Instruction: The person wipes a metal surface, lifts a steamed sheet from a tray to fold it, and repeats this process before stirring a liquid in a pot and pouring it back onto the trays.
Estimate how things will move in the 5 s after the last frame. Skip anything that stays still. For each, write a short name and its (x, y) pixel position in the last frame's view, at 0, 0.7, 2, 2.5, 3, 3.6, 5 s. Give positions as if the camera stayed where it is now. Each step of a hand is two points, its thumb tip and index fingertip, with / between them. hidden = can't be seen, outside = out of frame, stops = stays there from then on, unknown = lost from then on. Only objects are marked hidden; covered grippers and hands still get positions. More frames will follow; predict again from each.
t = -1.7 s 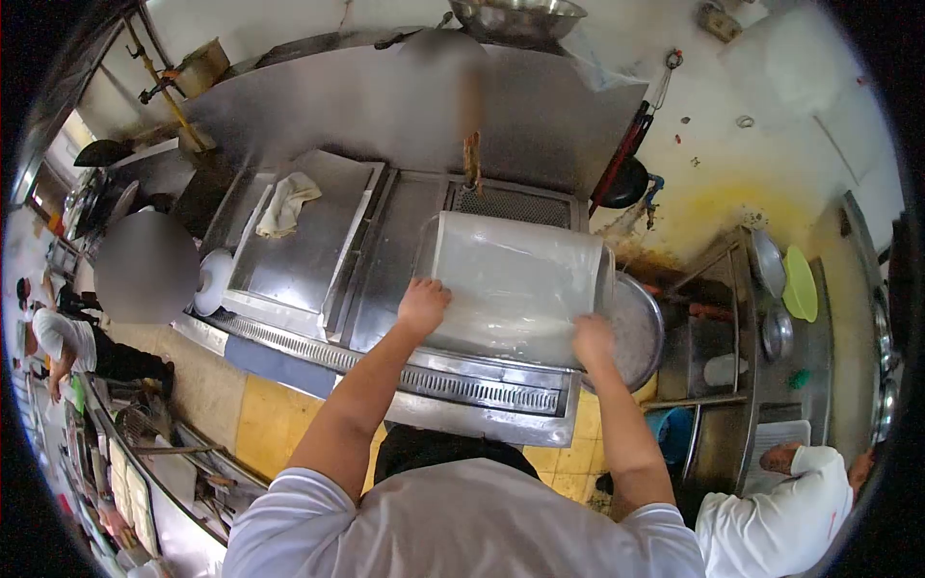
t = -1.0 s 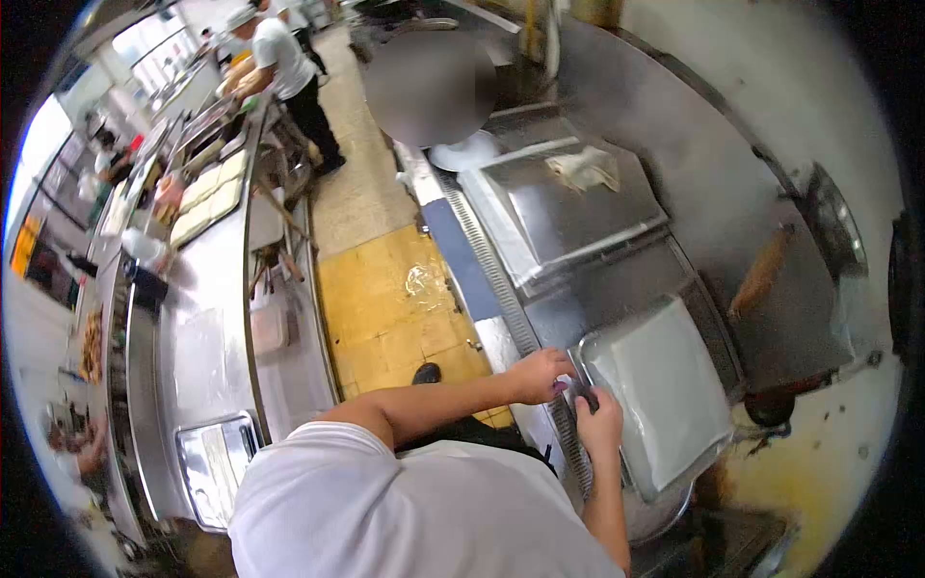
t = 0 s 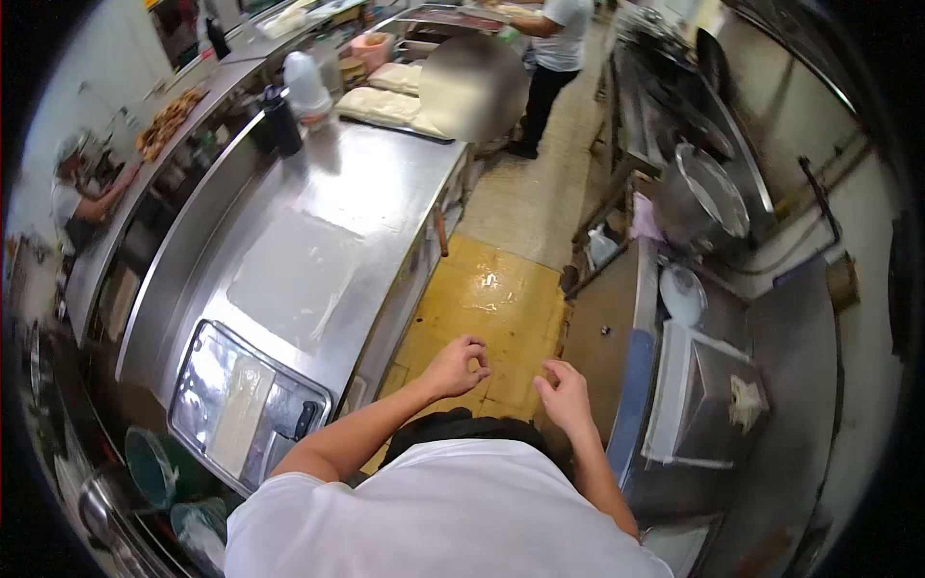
left hand: (487, 374)/(481, 365) (415, 291)/(409, 290) (229, 288)/(226, 295) (232, 280)/(226, 287) (226, 273)/(223, 280) (229, 278)/(227, 286) (249, 312)/(244, 311)
right hand: (540, 380)/(547, 366) (456, 254)/(451, 245) (283, 247)/(283, 242) (274, 239)/(275, 234) (235, 258)/(231, 261) (277, 215)/(276, 217) (307, 237)/(304, 215)

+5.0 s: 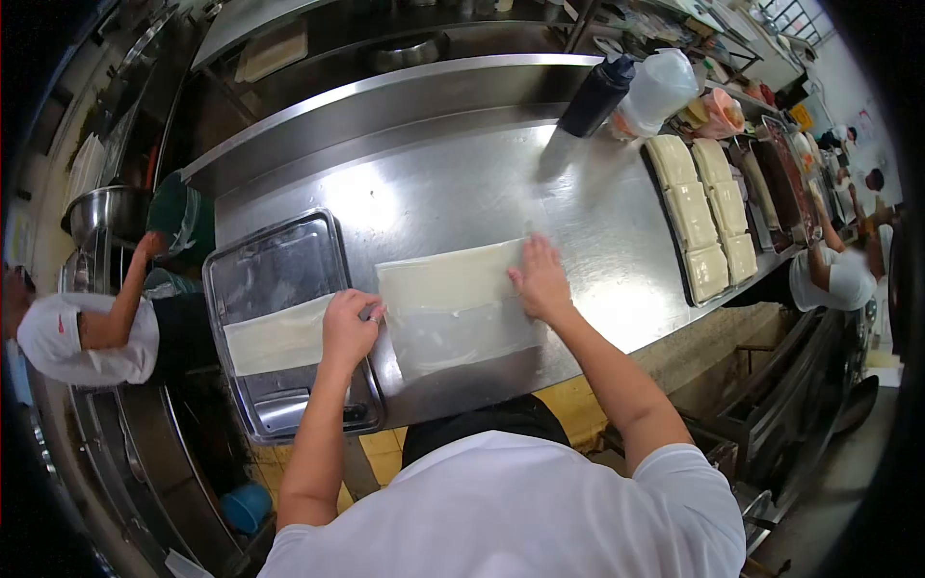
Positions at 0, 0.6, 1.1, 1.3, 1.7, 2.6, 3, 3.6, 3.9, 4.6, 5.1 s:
steamed rice sheet: (455, 303) (475, 298) (453, 309) (451, 308) (459, 306) (474, 350) (470, 366) (471, 354) (471, 354) (540, 378) (589, 351)
left hand: (381, 309)/(377, 302) (391, 272)/(384, 264) (392, 272)/(385, 271) (391, 276)/(385, 276) (395, 271)/(388, 271) (388, 358)/(386, 350) (385, 389)/(380, 376) (395, 365)/(384, 348) (411, 359)/(406, 362) (499, 357)/(482, 358) (688, 398)/(664, 390)
right hand: (510, 271)/(530, 240) (421, 295)/(436, 256) (425, 250)/(426, 233) (432, 270)/(426, 268) (518, 257)/(508, 253) (557, 321)/(555, 315) (513, 355)/(508, 342) (407, 354)/(404, 343) (450, 360)/(450, 346) (568, 393)/(568, 381) (597, 356)/(584, 335)

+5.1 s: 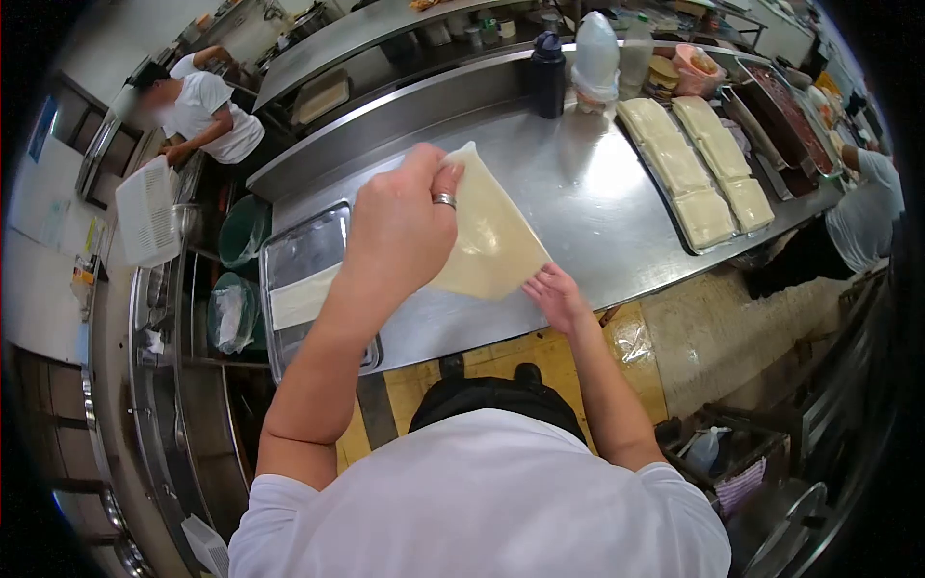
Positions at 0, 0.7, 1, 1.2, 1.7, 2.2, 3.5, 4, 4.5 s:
steamed rice sheet: (484, 231) (327, 310) (313, 302) (309, 297) (313, 296) stops
left hand: (450, 169)/(439, 174) (272, 300)/(276, 305) (262, 297)/(267, 299) (259, 293)/(263, 295) (263, 291)/(267, 293) (270, 315)/(262, 310) (554, 485)/(567, 476) (522, 557)/(535, 555) outside
right hand: (542, 273)/(532, 259) (357, 282)/(354, 283) (336, 272)/(335, 274) (332, 268)/(331, 270) (331, 269)/(333, 271) (349, 280)/(358, 263) (562, 498)/(570, 493) outside unknown

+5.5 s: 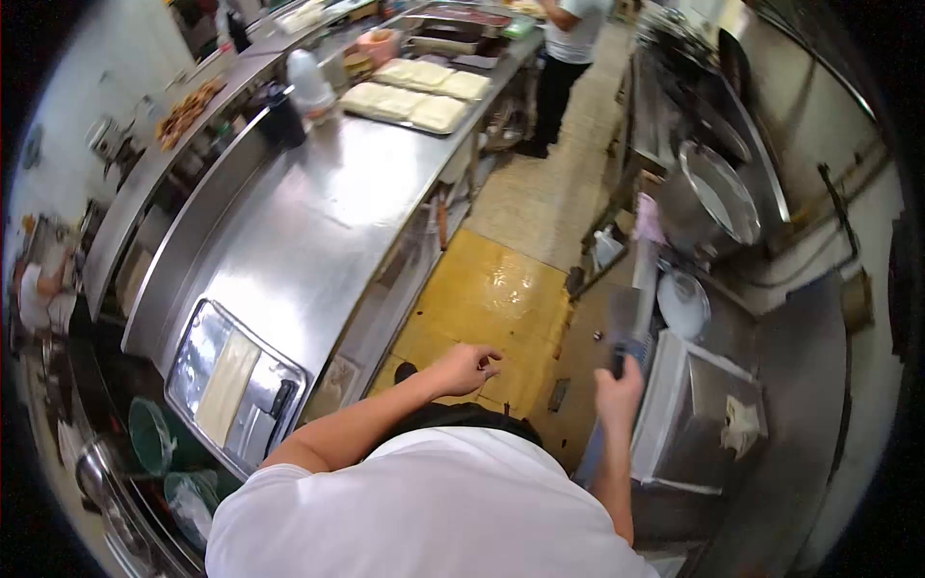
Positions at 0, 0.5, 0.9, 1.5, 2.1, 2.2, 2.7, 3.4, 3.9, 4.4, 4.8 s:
metal scraper with black handle: (622, 325) (395, 244) (342, 219) (306, 192) (401, 215) (385, 213) (346, 197) (384, 244) (287, 293) (204, 368) (155, 422)
left hand: (497, 369)/(497, 356) (321, 313)/(322, 308) (303, 303)/(302, 299) (299, 273)/(297, 273) (311, 213)/(310, 209) (312, 207)/(313, 202) (305, 197)/(311, 181) (338, 270)/(339, 256) (232, 335)/(225, 331) (235, 470)/(230, 474) (228, 466)/(223, 468)
right hand: (605, 370)/(610, 356) (396, 252)/(396, 242) (344, 218)/(344, 214) (315, 192)/(312, 180) (407, 206)/(405, 201) (391, 203)/(389, 199) (354, 193)/(350, 182) (395, 220)/(381, 219) (290, 268)/(275, 266) (133, 408)/(138, 418) (154, 412)/(160, 419)

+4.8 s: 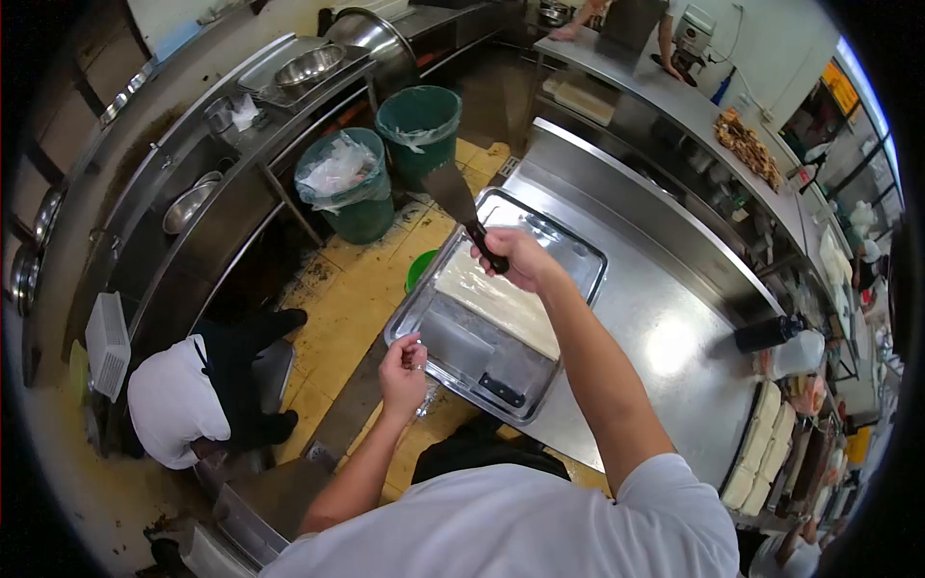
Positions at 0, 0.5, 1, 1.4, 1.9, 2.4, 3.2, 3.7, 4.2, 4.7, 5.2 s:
metal scraper with black handle: (462, 210) (547, 395) (563, 551) outside outside outside hidden hidden hidden hidden hidden
left hand: (422, 349)/(416, 336) (524, 360)/(529, 348) (609, 530)/(613, 529) outside outside outside outside outside outside outside outside
right hand: (484, 235)/(475, 245) (580, 428)/(584, 402) outside outside outside outside outside unknown

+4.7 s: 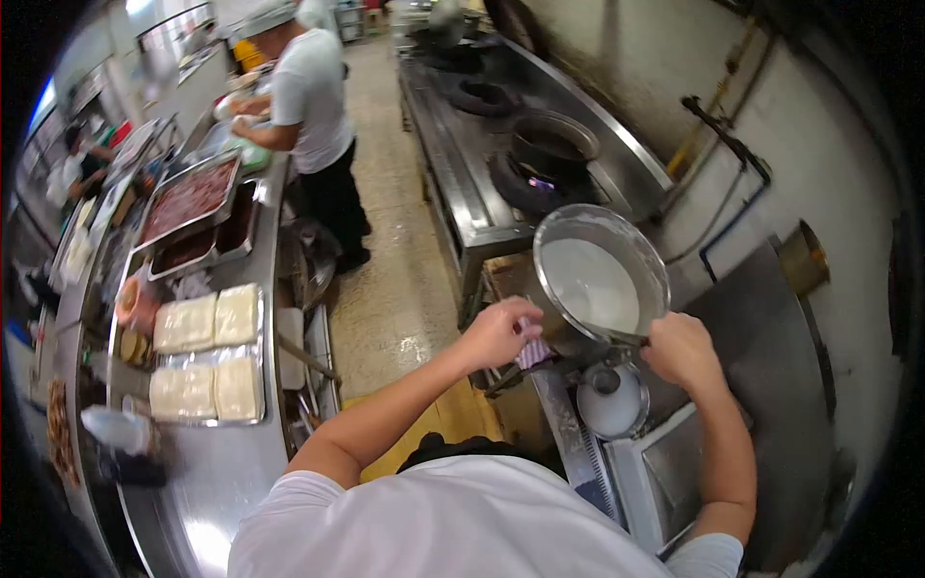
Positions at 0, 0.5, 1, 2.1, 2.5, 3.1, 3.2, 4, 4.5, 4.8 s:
long-handled metal ladle: (614, 335) (627, 319) (608, 326) (624, 312) (630, 334) (636, 334) (625, 334) (630, 312) (639, 304) (631, 314)
left hand: (538, 331)/(541, 314) (576, 321)/(573, 313) (575, 317)/(575, 312) (575, 318)/(573, 313) (575, 317)/(575, 311) (577, 317)/(574, 312) (578, 317)/(574, 312) (581, 319)/(579, 312) (580, 321)/(579, 313) (568, 321)/(576, 311)
right hand: (655, 350)/(660, 346) (649, 359)/(649, 357) (643, 352)/(644, 355) (642, 357)/(647, 351) (653, 340)/(666, 351) (659, 343)/(666, 348) (649, 339)/(662, 348) (650, 377)/(643, 391) (644, 395)/(654, 383) (648, 361)/(651, 365)

